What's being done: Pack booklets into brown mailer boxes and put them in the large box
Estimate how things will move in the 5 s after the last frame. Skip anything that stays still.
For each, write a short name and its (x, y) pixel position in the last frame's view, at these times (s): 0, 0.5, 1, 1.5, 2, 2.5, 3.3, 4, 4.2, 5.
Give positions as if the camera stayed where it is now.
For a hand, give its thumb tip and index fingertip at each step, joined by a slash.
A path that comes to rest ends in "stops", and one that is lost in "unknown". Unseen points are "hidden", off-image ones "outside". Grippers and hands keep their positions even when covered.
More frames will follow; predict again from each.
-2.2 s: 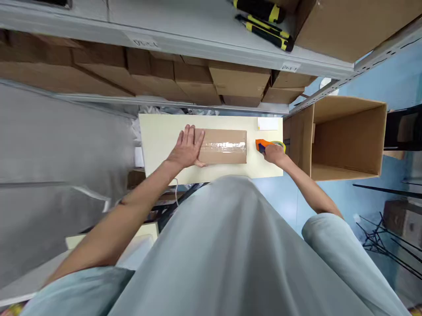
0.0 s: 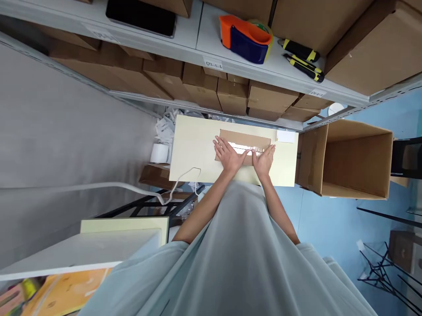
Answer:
brown mailer box: (243, 148) (244, 150) (245, 150) (246, 145) (234, 144) (225, 145) (218, 147) stops
orange and blue tape dispenser: (246, 39) (246, 39) (246, 39) (246, 39) (246, 39) (246, 39) (237, 82) (239, 146) (236, 152) (263, 170)
left hand: (249, 147)/(222, 137) (222, 142)/(220, 140) (236, 161)/(236, 149) (222, 143)/(223, 135) (207, 160)/(209, 157) (197, 122)/(198, 114) (217, 125)/(218, 117) (210, 169)/(215, 164) (152, 172)/(144, 147) (232, 186)/(238, 184)
right hand: (253, 149)/(271, 144) (267, 149)/(268, 146) (257, 162)/(260, 151) (267, 150)/(270, 143) (256, 164)/(255, 160) (275, 108)/(273, 99) (231, 95)/(232, 91) (211, 168)/(211, 157) (208, 174)/(211, 164) (265, 181)/(267, 183)

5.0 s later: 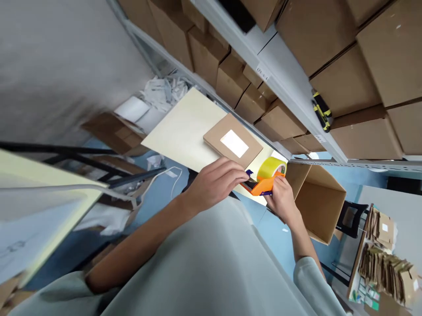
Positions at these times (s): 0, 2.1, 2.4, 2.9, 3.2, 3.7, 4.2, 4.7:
brown mailer box: (233, 143) (239, 144) (240, 145) (240, 144) (248, 150) (245, 157) (237, 152) (238, 154)
orange and blue tape dispenser: (266, 178) (241, 180) (244, 181) (257, 188) (265, 182) (248, 179) (241, 183) (272, 194)
left hand: (244, 178)/(248, 180) (233, 162)/(225, 148) (260, 162)/(263, 152) (262, 163)/(263, 155) (258, 174)/(263, 169) (254, 178)/(256, 176) (262, 159)/(266, 152) (262, 166)/(268, 160)
right hand: (262, 188)/(262, 191) (240, 188)/(244, 185) (239, 188)/(243, 185) (256, 194)/(259, 192) (265, 189)/(268, 186) (249, 186)/(250, 184) (239, 190)/(241, 187) (271, 200)/(275, 197)

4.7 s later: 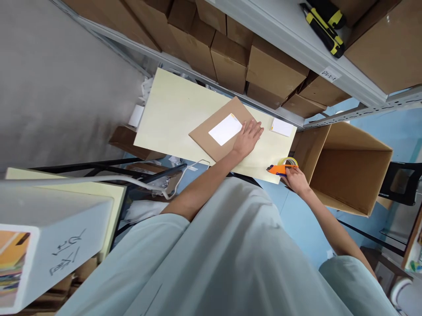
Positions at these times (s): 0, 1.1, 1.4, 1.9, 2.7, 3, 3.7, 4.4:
brown mailer box: (225, 130) (208, 128) (208, 128) (208, 128) (219, 133) stops
orange and blue tape dispenser: (282, 169) (243, 161) (241, 164) (283, 167) (267, 148) (265, 149) (277, 152) (263, 146)
left hand: (257, 138)/(264, 129) (250, 136)/(247, 122) (247, 138)/(248, 124) (246, 140)/(250, 128) (242, 156)/(255, 150) (242, 155)/(254, 148) (241, 160)/(256, 153) (241, 158)/(254, 152)
right hand: (281, 175)/(285, 172) (240, 169)/(243, 166) (237, 172)/(241, 167) (282, 175)/(286, 173) (264, 155)/(267, 152) (263, 156)/(265, 153) (283, 156)/(280, 154) (259, 151)/(263, 150)

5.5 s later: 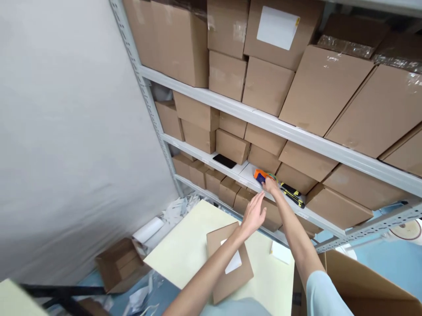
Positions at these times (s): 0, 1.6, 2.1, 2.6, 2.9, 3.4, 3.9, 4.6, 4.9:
brown mailer box: (229, 262) (228, 256) (229, 263) (232, 263) (234, 264) (241, 261) (238, 263) (246, 257) (246, 253)
left hand: (263, 208)/(265, 192) (226, 298)/(221, 294) (232, 293)/(225, 296) (226, 234)/(224, 240) (225, 237)/(226, 246) (228, 240)/(228, 244) (239, 231)/(229, 225) (232, 238)/(228, 237) unknown
right hand: (263, 182)/(265, 181) (249, 268)/(249, 261) (250, 267)/(249, 257) (247, 281)/(253, 276) (246, 277)/(252, 274) (262, 263)/(262, 262) unknown

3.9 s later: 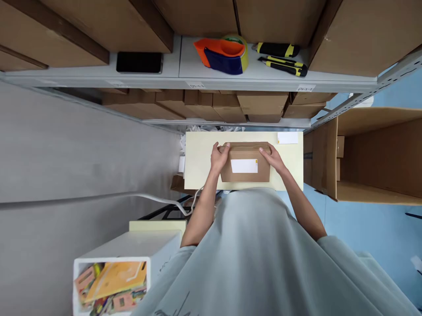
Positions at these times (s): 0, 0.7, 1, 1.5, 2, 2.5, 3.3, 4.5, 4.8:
brown mailer box: (245, 162) (249, 157) (247, 156) stops
white shipping label: (288, 138) (288, 138) (288, 138) (288, 138) (288, 138) (288, 138) (285, 138) (312, 174) (308, 164)
left hand: (229, 144)/(219, 142) (224, 154)/(223, 152) unknown

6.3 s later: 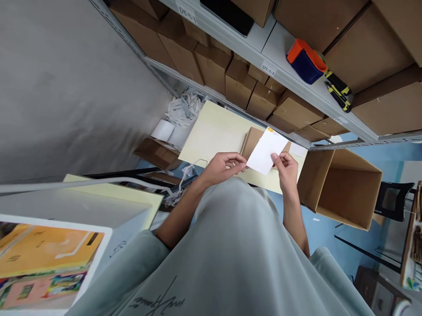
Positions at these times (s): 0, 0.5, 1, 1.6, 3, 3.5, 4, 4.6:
white shipping label: (267, 151) (276, 151) (278, 152) (265, 166) (249, 162) (268, 159) (274, 154) (286, 159)
left hand: (248, 166)/(246, 167) (258, 166)/(254, 168) (265, 166)/(260, 168) (267, 167)/(264, 170) unknown
right hand: (272, 153)/(274, 161) (282, 154)/(282, 162) (284, 154)/(284, 161) (268, 168)/(267, 168) (257, 164)/(256, 170) (272, 165)/(271, 168) (291, 169)/(288, 172) (298, 171)/(295, 173)

